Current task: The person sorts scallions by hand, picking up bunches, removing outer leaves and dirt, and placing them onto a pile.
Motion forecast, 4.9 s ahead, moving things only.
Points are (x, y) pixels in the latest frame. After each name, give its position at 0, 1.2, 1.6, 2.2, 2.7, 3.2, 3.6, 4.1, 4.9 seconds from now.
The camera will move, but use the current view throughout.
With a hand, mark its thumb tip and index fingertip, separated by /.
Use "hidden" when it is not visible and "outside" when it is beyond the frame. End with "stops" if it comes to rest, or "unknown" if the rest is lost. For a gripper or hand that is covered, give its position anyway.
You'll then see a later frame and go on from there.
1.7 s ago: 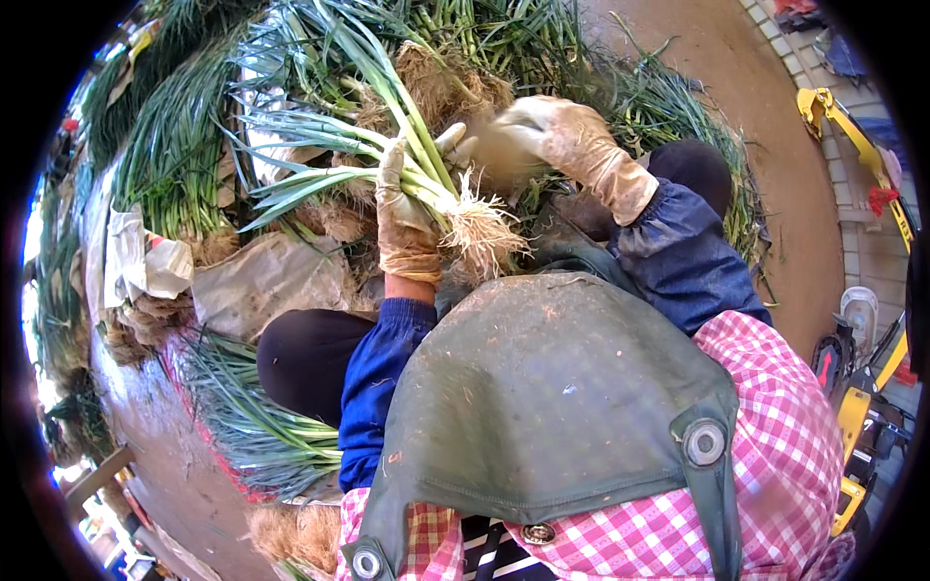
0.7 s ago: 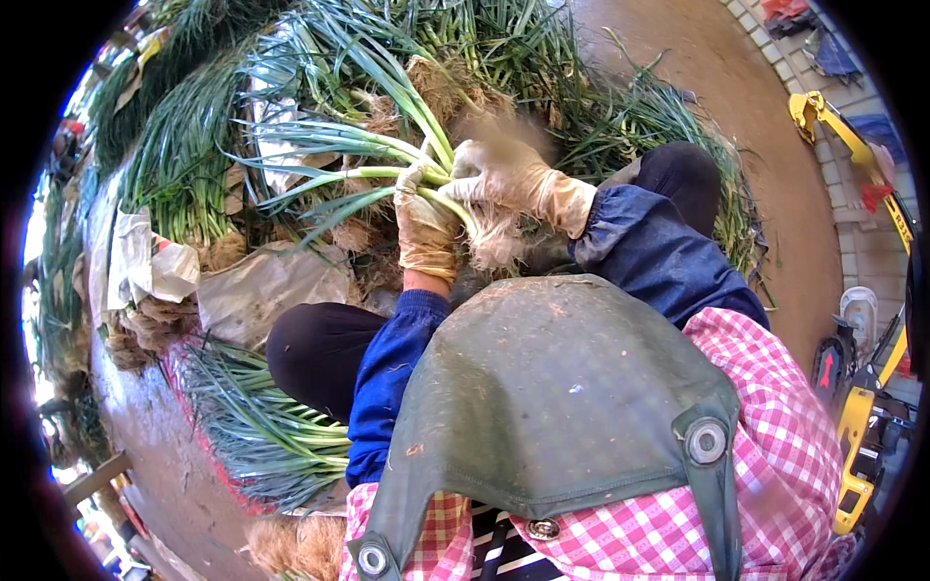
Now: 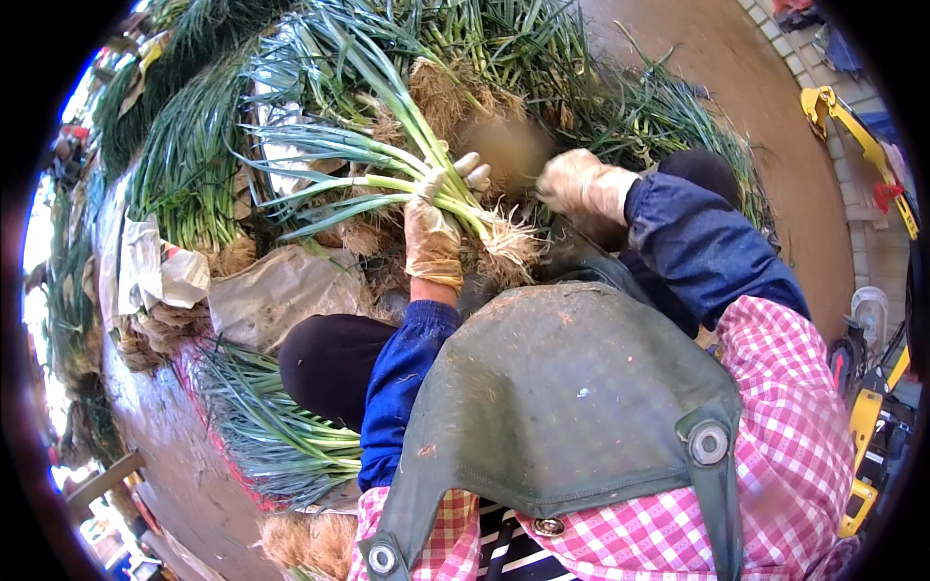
bunch of scallions: (429, 182) (393, 186) (349, 157) (396, 185) (395, 183) (396, 185) (384, 187) stops
left hand: (438, 169)/(446, 148) (410, 174)/(417, 152) (382, 161)/(390, 148) (435, 178)/(438, 175) (430, 173)/(433, 168) (415, 177)/(425, 167) (423, 180)/(432, 171) (425, 184)/(433, 177) (427, 189)/(430, 180)
right hand: (550, 203)/(552, 191) (529, 249)/(542, 249) (455, 77)/(465, 75) (395, 141)/(404, 148) (394, 135)/(404, 125) (464, 120)/(452, 128) (426, 192)/(421, 188) (463, 223)/(455, 228) (357, 149)/(362, 160)

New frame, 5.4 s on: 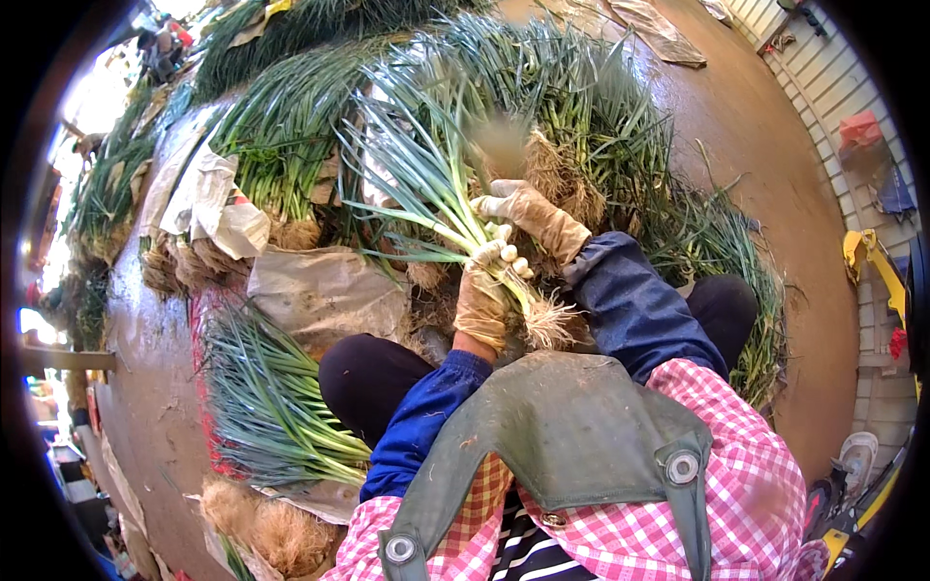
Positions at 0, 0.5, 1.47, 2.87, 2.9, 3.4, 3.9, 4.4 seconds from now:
bunch of scallions: (468, 235) (472, 234) (415, 243) (448, 239) (448, 241) (440, 243) stops
left hand: (496, 243)/(503, 230) (498, 250)/(506, 233) (443, 239)/(446, 226) (479, 236)/(484, 226) (480, 232)/(485, 223) (476, 238)/(476, 226) (488, 247)/(486, 239) (476, 246)/(479, 236)
right hand: (475, 198)/(472, 200) (460, 174)/(463, 183) (757, 237)/(762, 226) (483, 223)/(479, 224) (483, 230)/(480, 229) (528, 149)/(510, 158) (439, 188)/(451, 186) (491, 190)/(497, 207)

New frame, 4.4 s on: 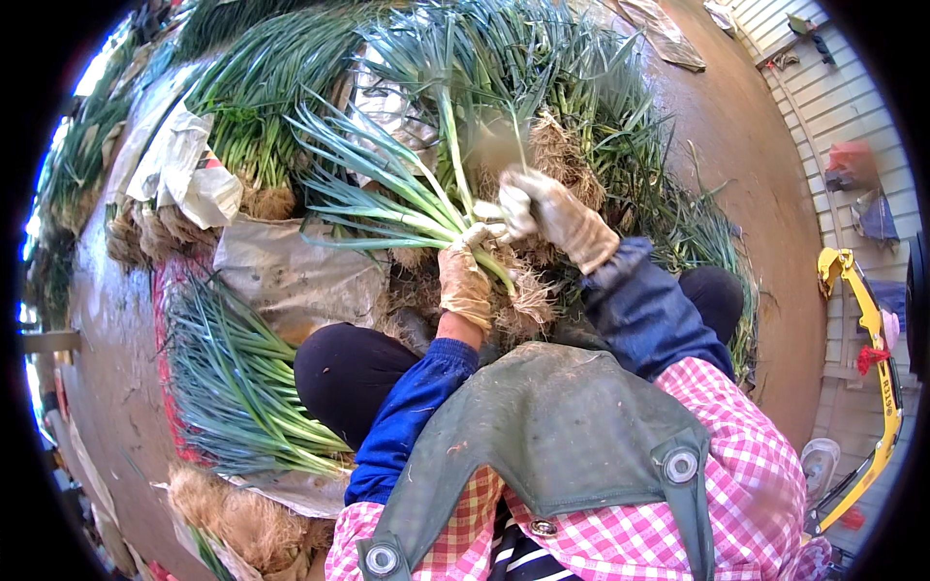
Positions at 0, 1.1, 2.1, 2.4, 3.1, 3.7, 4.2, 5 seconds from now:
bunch of scallions: (443, 227) (450, 227) (445, 227) (445, 229) (455, 227) (427, 232) (405, 232) (410, 244)
left hand: (480, 228)/(482, 217) (491, 233)/(499, 226) (475, 229)/(490, 221) (467, 222)/(481, 223) (476, 230)/(494, 219) (448, 240)/(465, 221) (435, 234)/(442, 222) (441, 241)/(444, 234)
right hand: (510, 172)/(514, 191) (464, 196)/(465, 197) (509, 188)/(507, 204) (468, 216)/(474, 227) (490, 266)/(492, 269) (443, 203)/(451, 205) (491, 148)/(473, 153) (653, 207)/(656, 199)

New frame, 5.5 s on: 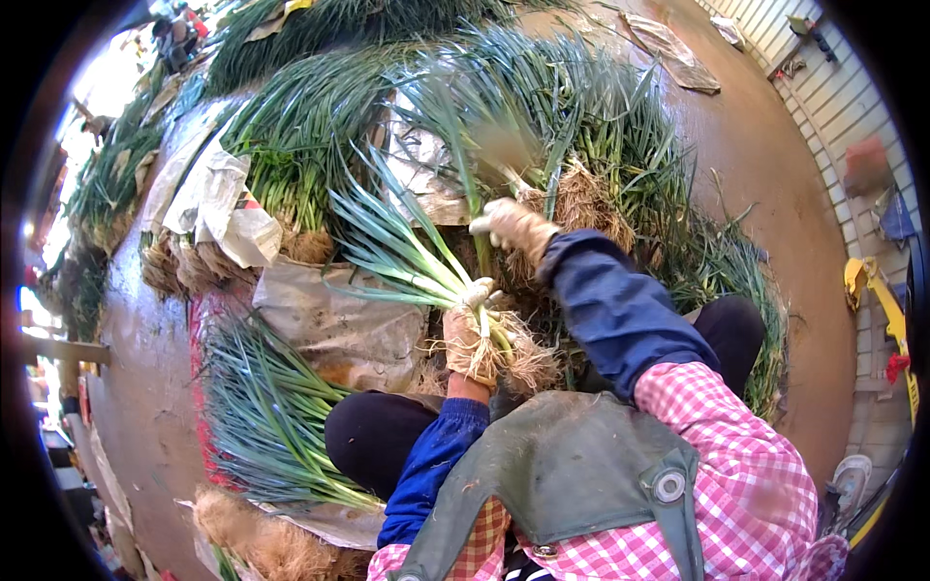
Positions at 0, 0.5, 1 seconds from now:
single scallion: (477, 211) (505, 205) (483, 204)
right hand: (473, 228)/(479, 230) (498, 182)/(500, 188) (489, 275)/(495, 276)

